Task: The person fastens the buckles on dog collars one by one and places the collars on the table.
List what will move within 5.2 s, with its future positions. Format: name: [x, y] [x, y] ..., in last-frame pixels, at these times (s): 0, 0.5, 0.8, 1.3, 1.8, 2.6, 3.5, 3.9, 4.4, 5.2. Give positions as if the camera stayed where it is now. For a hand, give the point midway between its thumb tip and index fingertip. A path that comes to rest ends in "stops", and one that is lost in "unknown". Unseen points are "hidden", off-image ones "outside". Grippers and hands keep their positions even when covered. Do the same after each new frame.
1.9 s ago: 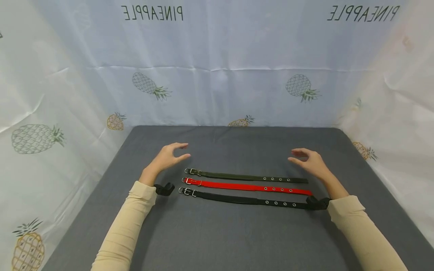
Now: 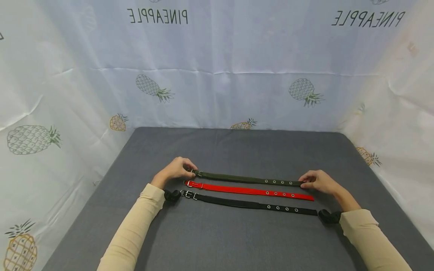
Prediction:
olive green dog collar: [246, 180] [245, 174] [243, 169] [241, 158] [242, 161] [241, 175] [238, 182] [238, 185] [238, 185] [236, 179]
left hand: [194, 175] [191, 169] [187, 164] [186, 160] [189, 155] [208, 152] [222, 153] [227, 155] [231, 159] [231, 163]
right hand: [302, 187] [300, 178] [300, 172] [301, 164] [295, 157] [277, 149] [256, 153] [249, 155] [241, 158] [238, 163]

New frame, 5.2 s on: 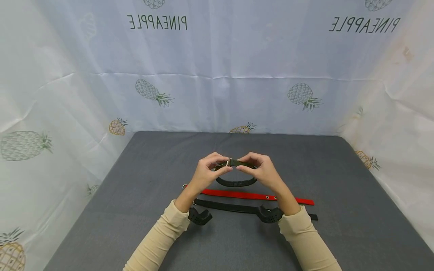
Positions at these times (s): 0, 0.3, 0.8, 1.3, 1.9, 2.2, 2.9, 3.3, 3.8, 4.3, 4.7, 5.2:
olive green dog collar: [236, 184] [235, 184] [234, 187] [236, 188] [233, 185] [232, 191] [232, 193] [232, 192] [231, 190] stops
left hand: [231, 167] [232, 169] [234, 171] [233, 165] [232, 166] [231, 164] [229, 163] [229, 163] [230, 164] [230, 165] [227, 163] [219, 157]

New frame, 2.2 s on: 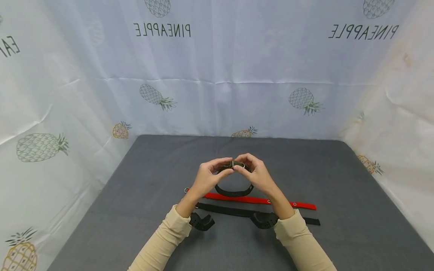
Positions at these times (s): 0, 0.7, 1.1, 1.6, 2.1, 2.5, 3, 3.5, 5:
left hand: [233, 167] [231, 166] [231, 166] [232, 167] [232, 167] [229, 165] [221, 159] [215, 154] [231, 165]

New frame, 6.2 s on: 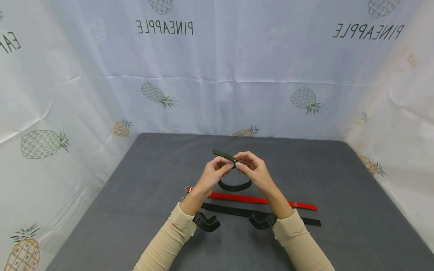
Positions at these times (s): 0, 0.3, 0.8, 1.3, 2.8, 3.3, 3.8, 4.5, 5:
olive green dog collar: [234, 188] [234, 187] [234, 190] [234, 188] [232, 174] [233, 181] [232, 189] [232, 187] [233, 183]
right hand: [236, 162] [235, 164] [240, 160] [244, 158] [242, 166] [239, 166] [242, 175] [244, 174] [247, 172]

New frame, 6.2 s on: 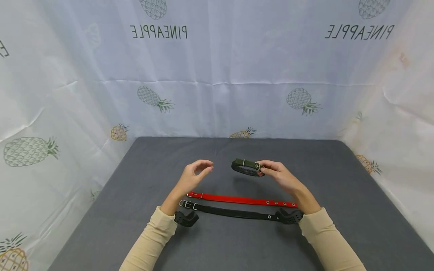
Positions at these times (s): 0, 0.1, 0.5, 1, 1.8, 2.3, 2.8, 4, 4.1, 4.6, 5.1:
olive green dog collar: [246, 169] [248, 167] [256, 161] [264, 161] [272, 161] [274, 162] [273, 164] stops
left hand: [212, 169] [211, 170] [205, 174] [201, 176] [201, 179] [201, 181] [201, 181] [198, 181] [197, 181] [196, 185] [194, 193]
right hand: [258, 168] [260, 167] [267, 165] [274, 165] [278, 169] [280, 170] [276, 172] [274, 177] [275, 176] [286, 186] [300, 199]

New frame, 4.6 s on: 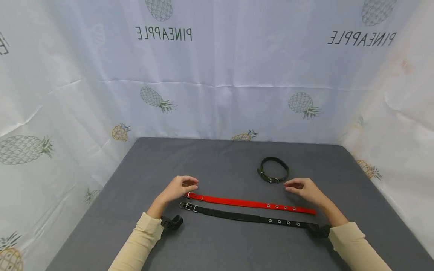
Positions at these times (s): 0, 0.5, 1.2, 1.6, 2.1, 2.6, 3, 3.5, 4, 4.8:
red dog collar: [250, 204] [250, 204] [248, 203] [248, 200] [248, 189] [248, 177] [247, 174] [245, 173] [243, 178] [240, 196]
left hand: [197, 187] [195, 195] [193, 199] [194, 195] [194, 184] [191, 178] [193, 172] [195, 167] [200, 161] [217, 161]
right hand: [287, 189] [301, 202] [303, 213] [304, 209] [306, 197] [305, 185] [301, 178] [296, 170] [287, 163] [260, 167]

